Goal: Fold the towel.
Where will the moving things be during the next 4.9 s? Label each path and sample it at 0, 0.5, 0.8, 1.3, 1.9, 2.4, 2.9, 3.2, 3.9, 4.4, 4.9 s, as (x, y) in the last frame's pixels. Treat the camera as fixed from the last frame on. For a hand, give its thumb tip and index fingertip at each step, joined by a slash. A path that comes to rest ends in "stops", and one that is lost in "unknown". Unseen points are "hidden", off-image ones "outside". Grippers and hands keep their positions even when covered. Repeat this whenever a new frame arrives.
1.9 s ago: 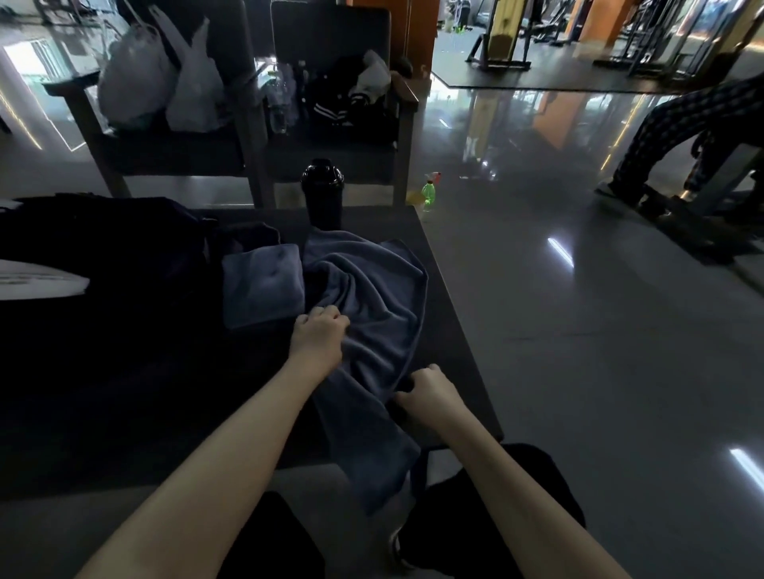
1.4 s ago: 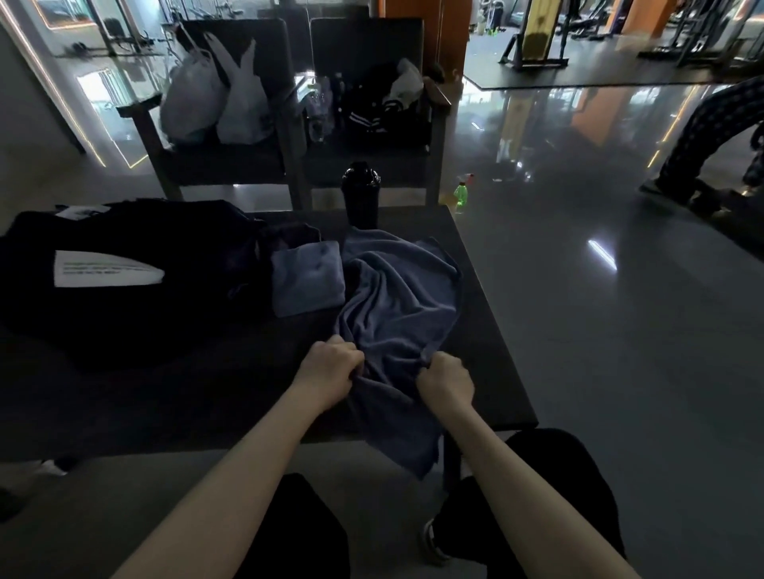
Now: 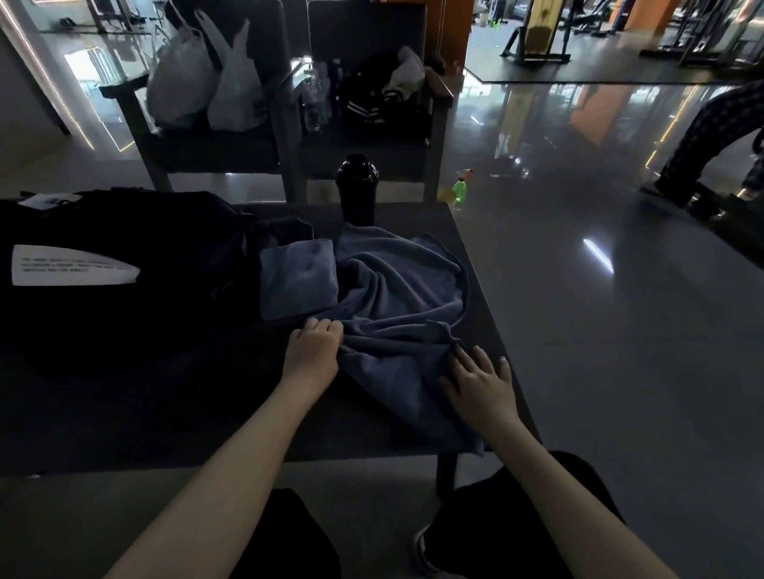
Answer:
blue-gray towel: (401, 325) (393, 327) (392, 339) (400, 357) (410, 396) (433, 407) (437, 352) (431, 330) (418, 342) (421, 328) (422, 336)
left hand: (333, 340)/(338, 334) (344, 378)/(354, 364) (337, 414)/(341, 410) (333, 444)/(309, 439) (332, 436)/(320, 451) (347, 401)/(345, 418) (333, 303)/(335, 310) (348, 276)/(344, 275) (382, 362)/(365, 329) (391, 344)/(370, 319) (384, 262)/(372, 252)
right hand: (440, 373)/(449, 349) (429, 359)/(444, 337) (434, 450)/(443, 389) (507, 498)/(489, 463) (539, 497)/(528, 490) (588, 413)/(589, 433) (547, 325)/(545, 353) (507, 292)/(500, 304) (462, 347)/(476, 321) (463, 340)/(479, 316) (471, 264)/(480, 263)

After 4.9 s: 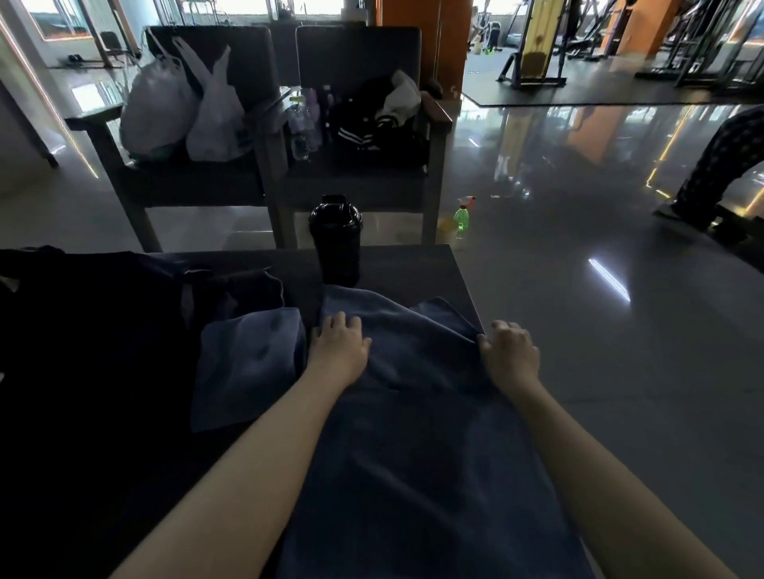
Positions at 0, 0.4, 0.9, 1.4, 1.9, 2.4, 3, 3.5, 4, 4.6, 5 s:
blue-gray towel: (420, 436) (419, 423) (424, 422) (424, 421) (428, 476) (427, 495) (425, 500) (437, 482) (423, 469) (424, 511) (410, 547)
left hand: (368, 334)/(353, 318) (349, 317)/(329, 302) (358, 301)/(351, 278) (343, 303)/(351, 297) (329, 344)/(331, 350) (308, 465)/(314, 476) (315, 535)/(314, 551) (387, 451)/(378, 401) (385, 447)/(372, 399) (364, 522)/(354, 462) outside/(344, 523)
right hand: (483, 334)/(494, 330) (478, 325)/(483, 327) (462, 318)/(478, 314) (491, 306)/(494, 310) (524, 380)/(531, 388) (545, 480)/(553, 486) (556, 489)/(555, 494) (515, 391)/(517, 383) (462, 409)/(473, 375) (479, 549)/(501, 482) outside/(518, 530)

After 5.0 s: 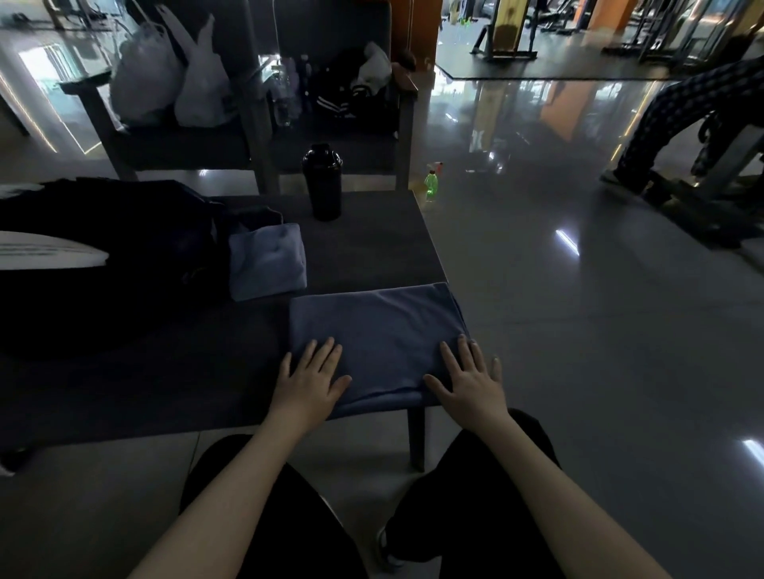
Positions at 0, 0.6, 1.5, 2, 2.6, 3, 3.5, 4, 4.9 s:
blue-gray towel: (378, 346) (376, 346) (363, 356) (363, 352) (368, 344) (369, 345) (366, 351) (362, 346) (352, 331)
left hand: (352, 372)/(338, 340) (319, 396)/(337, 361) (280, 336)/(281, 340) (286, 342)/(279, 348) (285, 321)/(282, 313) (300, 321)/(286, 303) (336, 346)/(313, 318) (325, 350)/(292, 325) (312, 371)/(305, 353)
right hand: (426, 374)/(444, 339) (426, 417)/(433, 349) (448, 338)/(450, 344) (451, 352)/(453, 349) (445, 327)/(446, 336) (433, 329)/(449, 311) (393, 347)/(411, 316) (382, 355)/(390, 328) (357, 394)/(340, 354)

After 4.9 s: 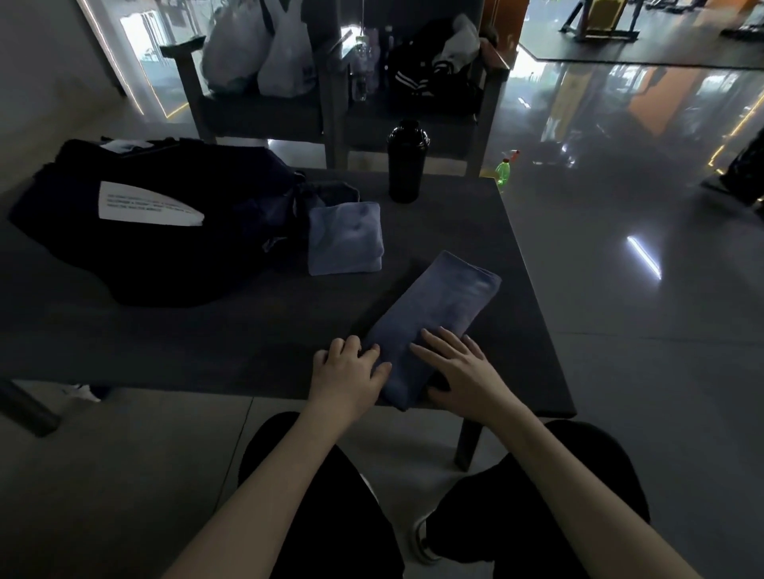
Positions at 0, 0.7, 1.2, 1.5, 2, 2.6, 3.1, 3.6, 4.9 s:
blue-gray towel: (430, 322) (435, 328) (437, 312) (438, 310) (435, 316) (366, 216) (348, 232) (348, 240) (360, 261)
blue-gray towel: (345, 238) (345, 238) (345, 238) (345, 238) (345, 238) (345, 238) (345, 238) (345, 238) (378, 280)
left hand: (386, 358)/(378, 338) (400, 316)/(419, 321) (418, 304)/(416, 311) (418, 309)/(402, 303) (416, 313)/(403, 318) (346, 211)/(342, 227) (328, 231)/(310, 237) (323, 244)/(322, 250) (350, 251)/(337, 230)
right hand: (428, 389)/(413, 344) (451, 330)/(459, 361) (457, 312)/(464, 316) (462, 305)/(469, 308) (449, 311)/(455, 319) (380, 203)/(385, 212) (357, 217)/(373, 225) (355, 227)/(372, 243) (364, 233)/(378, 251)

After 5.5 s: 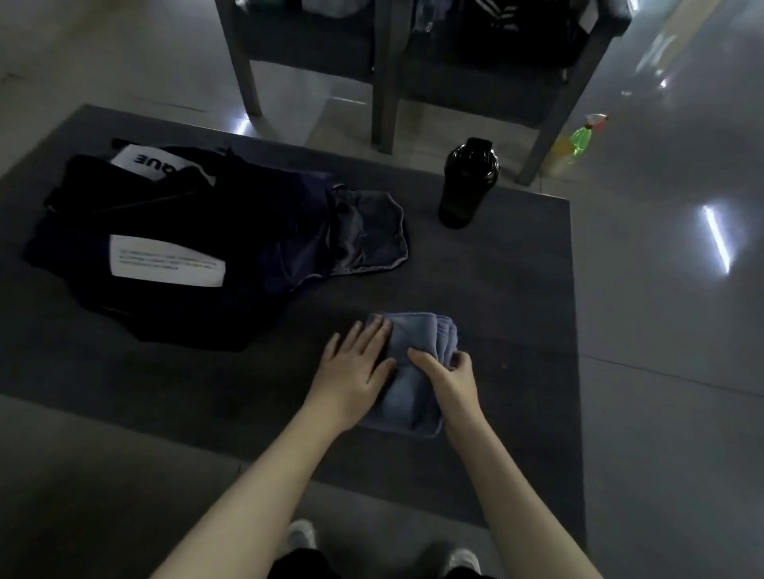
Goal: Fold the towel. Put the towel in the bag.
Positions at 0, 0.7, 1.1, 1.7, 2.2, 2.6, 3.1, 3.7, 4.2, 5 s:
blue-gray towel: (402, 371) (317, 295) (245, 226) (206, 202) (173, 212) (126, 189) (171, 169) (181, 186) (187, 166) (225, 185)
blue-gray towel: (437, 376) (349, 263) (250, 175) (207, 150) (175, 155) hidden hidden hidden hidden hidden
navy duffel bag with white labels: (191, 241) (191, 241) (191, 241) (194, 230) (178, 217) (141, 162) (165, 199) (163, 203) (168, 197) (200, 225)
left hand: (394, 356)/(386, 317) (222, 233)/(234, 216) (155, 149)/(168, 141) (186, 174)/(203, 149) (233, 134)/(222, 140) (209, 36)/(199, 50) (159, 134)/(178, 125) (158, 117)/(164, 126) (151, 127)/(169, 119) (203, 185)/(236, 170)
right hand: (407, 351)/(432, 352) (332, 256)/(366, 259) (259, 191)/(303, 205) (221, 175)/(263, 181) (179, 192)/(232, 197) (124, 177)/(177, 172) (181, 135)/(234, 151) (185, 180)/(240, 193) (217, 151)/(240, 176) (260, 229)/(258, 229)

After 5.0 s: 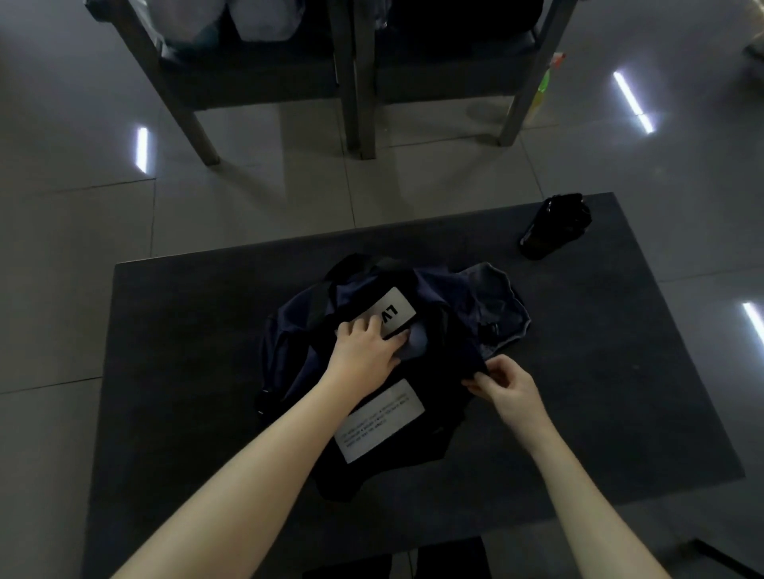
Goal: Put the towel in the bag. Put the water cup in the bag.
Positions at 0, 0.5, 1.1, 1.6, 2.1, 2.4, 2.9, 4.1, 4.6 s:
blue-gray towel: (413, 343) (421, 348) (427, 354) hidden hidden hidden hidden hidden hidden
navy duffel bag with white labels: (372, 370) (375, 374) (371, 376) (384, 367) (401, 371) (397, 370) (398, 371) (386, 377) (400, 373)
black shaker cup: (555, 224) (555, 224) (555, 224) (555, 224) (557, 223) (548, 226) (534, 254) (505, 326) (502, 322)
left hand: (399, 352)/(406, 321) (394, 357)/(406, 331) (421, 362)/(410, 357) (450, 345)/(436, 327) (477, 311)/(442, 307) (473, 313)/(444, 308) (461, 316)/(451, 320) (482, 361)/(475, 356) (485, 318)/(493, 330)
right hand: (476, 375)/(474, 376) (467, 371)/(450, 340) (478, 367)/(473, 366) (513, 334)/(505, 321) (575, 236)/(595, 197) (554, 235)/(575, 191) (539, 267)/(559, 227) (507, 347)/(525, 298) (509, 328)/(521, 295)

